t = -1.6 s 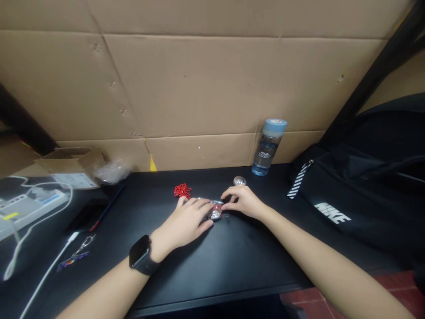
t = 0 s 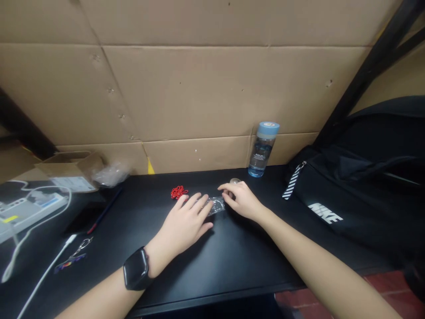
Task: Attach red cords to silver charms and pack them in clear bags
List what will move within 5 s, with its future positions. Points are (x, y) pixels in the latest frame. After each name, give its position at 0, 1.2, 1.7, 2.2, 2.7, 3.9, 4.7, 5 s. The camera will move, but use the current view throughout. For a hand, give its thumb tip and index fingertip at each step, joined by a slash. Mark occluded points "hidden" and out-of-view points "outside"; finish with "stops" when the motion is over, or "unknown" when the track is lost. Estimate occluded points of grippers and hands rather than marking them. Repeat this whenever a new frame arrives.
clear bag containing a silver charm with red cord: (216, 206) (207, 219) (208, 218) (207, 213) (210, 218) (213, 213) (211, 202) (212, 217)
left hand: (211, 223)/(215, 204) (201, 205)/(204, 197) (200, 207)/(203, 188) (198, 205)/(201, 187) (196, 208)/(204, 214) (208, 222)/(211, 198) (205, 208)/(201, 201) (209, 214)/(209, 202)
right hand: (223, 194)/(218, 191) (220, 205)/(219, 207) (224, 202)/(216, 188) (215, 210)/(211, 189) (222, 209)/(214, 215) (219, 225)/(207, 200) (218, 204)/(215, 184) (217, 214)/(212, 188)

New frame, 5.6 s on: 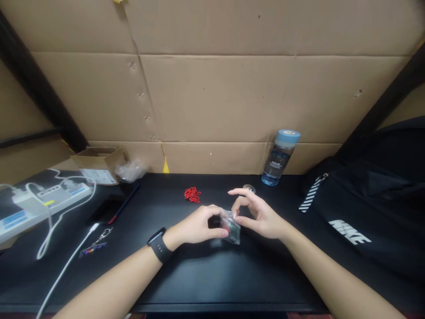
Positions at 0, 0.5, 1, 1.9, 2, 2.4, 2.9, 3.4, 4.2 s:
clear bag containing a silver charm with red cord: (230, 228) (212, 195) (173, 183) (180, 175) stops
left hand: (229, 236)/(230, 226) (211, 201)/(210, 190) (172, 180)/(165, 174) (183, 186)/(182, 178) (176, 183)/(173, 175) (141, 177)/(135, 167) (144, 179)/(140, 170) (145, 181)/(142, 174) (146, 182)/(141, 166)
right hand: (237, 219)/(230, 194) (239, 205)/(234, 188) (237, 210)/(231, 195) (235, 215)/(230, 210) (235, 215)/(230, 210) (234, 216)/(228, 211) (233, 217)/(228, 213) (232, 219)/(228, 216) (232, 220)/(228, 217)

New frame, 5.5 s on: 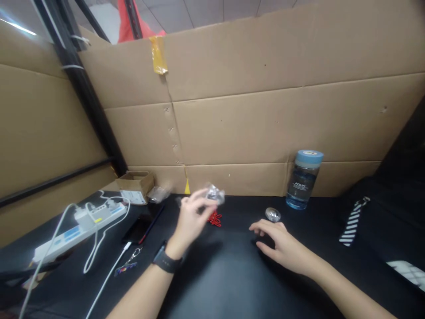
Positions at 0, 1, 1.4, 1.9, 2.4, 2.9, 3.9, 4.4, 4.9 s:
empty clear plastic bag: (214, 195) (240, 246) (242, 251) (243, 251) (243, 251) (242, 235) (250, 250) (260, 263) (244, 265)
small clear plastic bag: hidden (227, 216) (222, 215) (154, 175) (157, 193) hidden hidden hidden hidden
left hand: (214, 205)/(216, 205) (218, 222)/(228, 214) (211, 208)/(216, 210) (149, 177)/(144, 179) (161, 193)/(151, 198) (220, 217)/(218, 223) (228, 253)/(251, 259) (257, 272)/(264, 274) (214, 219)/(215, 211)
right hand: (259, 243)/(251, 233) (254, 259)/(245, 251) (256, 260)/(247, 253) (257, 259)/(248, 253) (257, 259)/(247, 252) (252, 257)/(245, 244) (274, 219)/(271, 206) (274, 219)/(269, 209) (275, 220)/(269, 210)

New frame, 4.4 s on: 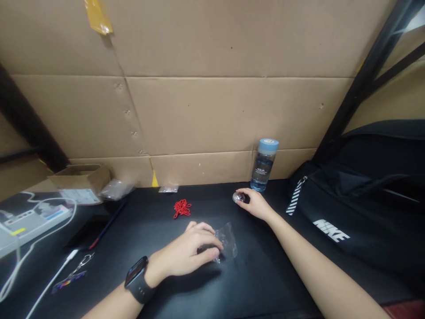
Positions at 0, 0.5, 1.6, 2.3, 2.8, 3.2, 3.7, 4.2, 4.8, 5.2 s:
empty clear plastic bag: (224, 242) (210, 249) stops
round silver charm: (237, 197) (237, 197) (242, 191) (238, 192) (231, 196) (227, 200) (212, 223) (209, 228) stops
short red cord: hidden hidden hidden (187, 214) (193, 210) (203, 216) (209, 222) (206, 225) (205, 227) (205, 228)
left hand: (219, 250)/(226, 251) (183, 209)/(184, 200) (182, 213)/(184, 212) (185, 216)/(187, 215) (189, 211)/(190, 214) (203, 217)/(203, 216) (207, 224)/(208, 222) (209, 225)/(210, 223) (205, 225)/(208, 228) (206, 226)/(210, 228)
right hand: (239, 202)/(236, 193) (240, 202)/(236, 194) (241, 197)/(240, 185) (237, 197)/(235, 186) (232, 202)/(229, 188) (227, 211)/(225, 192) (216, 232)/(209, 214) (215, 240)/(206, 218) stops

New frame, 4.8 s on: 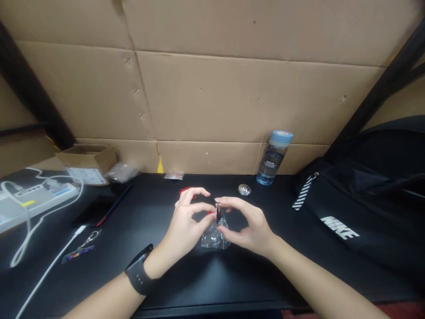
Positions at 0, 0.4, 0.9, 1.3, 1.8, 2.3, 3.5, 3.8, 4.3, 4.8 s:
round silver charm: (218, 214) (217, 215) (218, 215) (223, 210) (219, 204) (221, 209) (223, 215) (234, 210) (231, 200) (230, 203)
short red cord: (213, 214) (213, 215) (215, 213) (219, 211) (212, 209) (219, 215) (229, 212) (236, 206) (235, 201) (231, 201)
left hand: (214, 212)/(216, 215) (215, 213)/(219, 215) (215, 212)/(219, 215) (217, 213)/(220, 204) (218, 213)/(217, 193) (223, 220)/(221, 198) (223, 222)/(224, 204) (220, 222)/(226, 208) (200, 200)/(206, 185) (178, 193)/(181, 189)
right hand: (223, 226)/(220, 202) (222, 227)/(219, 202) (222, 227)/(219, 203) (226, 223)/(224, 200) (225, 220)/(222, 202) (228, 214)/(225, 209) (235, 210)/(236, 213) (238, 203)/(238, 205) (238, 196)/(237, 199) (236, 200)/(233, 196)

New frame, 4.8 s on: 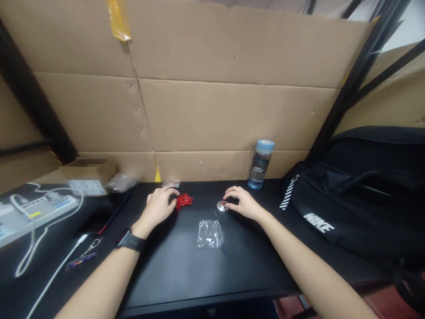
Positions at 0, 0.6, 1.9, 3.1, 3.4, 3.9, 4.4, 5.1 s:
round silver charm: hidden (236, 194) (239, 189) (236, 189) (232, 193) (213, 206) (213, 209) (212, 213)
short red cord: hidden hidden hidden (192, 212) (202, 204) (212, 210) (212, 211) (212, 216)
left hand: (174, 199)/(178, 195) (174, 200)/(177, 198) (178, 205)/(185, 205) (191, 210)/(191, 213) (201, 206)/(202, 203) (209, 208)/(211, 207) (210, 210)/(211, 210) (211, 210)/(211, 213)
right hand: (228, 203)/(225, 200) (237, 198)/(232, 192) (237, 195)/(237, 182) (236, 196)/(235, 184) (233, 201)/(231, 185) (215, 218)/(213, 196) (213, 223)/(211, 200) (213, 225)/(210, 203)

